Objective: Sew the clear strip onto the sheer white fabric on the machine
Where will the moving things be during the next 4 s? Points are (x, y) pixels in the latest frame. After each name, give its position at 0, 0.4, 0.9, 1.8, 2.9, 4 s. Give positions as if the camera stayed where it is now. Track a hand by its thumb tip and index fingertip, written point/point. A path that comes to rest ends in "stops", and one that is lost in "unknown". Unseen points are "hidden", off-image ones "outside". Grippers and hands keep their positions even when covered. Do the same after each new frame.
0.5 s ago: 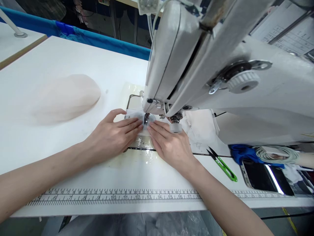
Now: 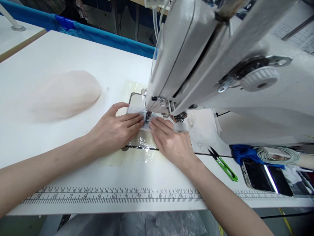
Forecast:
sheer white fabric piece with clear strip: (146, 123) (145, 122) (146, 121) (146, 126) (148, 129) (148, 129)
left hand: (139, 127)/(147, 124) (139, 124)/(147, 122) (141, 127)/(146, 119) (140, 132)/(148, 128) (143, 138)/(149, 126) (138, 142)/(147, 135)
right hand: (155, 131)/(150, 125) (155, 130)/(150, 123) (158, 129)/(150, 122) (163, 136)/(150, 130) (158, 131)/(151, 122) (155, 138)/(150, 137)

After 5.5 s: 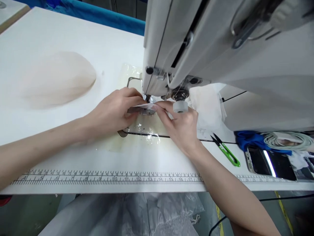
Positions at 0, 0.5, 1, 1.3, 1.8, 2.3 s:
sheer white fabric piece with clear strip: (147, 108) (147, 114) (145, 114) (145, 114) (144, 113) (144, 111)
left hand: (143, 112)/(148, 106) (139, 120)/(146, 119) (133, 128)/(144, 122) (134, 125)/(145, 120) (139, 127)/(144, 115) (139, 126)/(144, 111)
right hand: (156, 106)/(156, 111) (149, 125)/(147, 125) (151, 128)/(147, 128) (150, 126)/(147, 125) (149, 124)/(147, 120) (149, 122)/(147, 117)

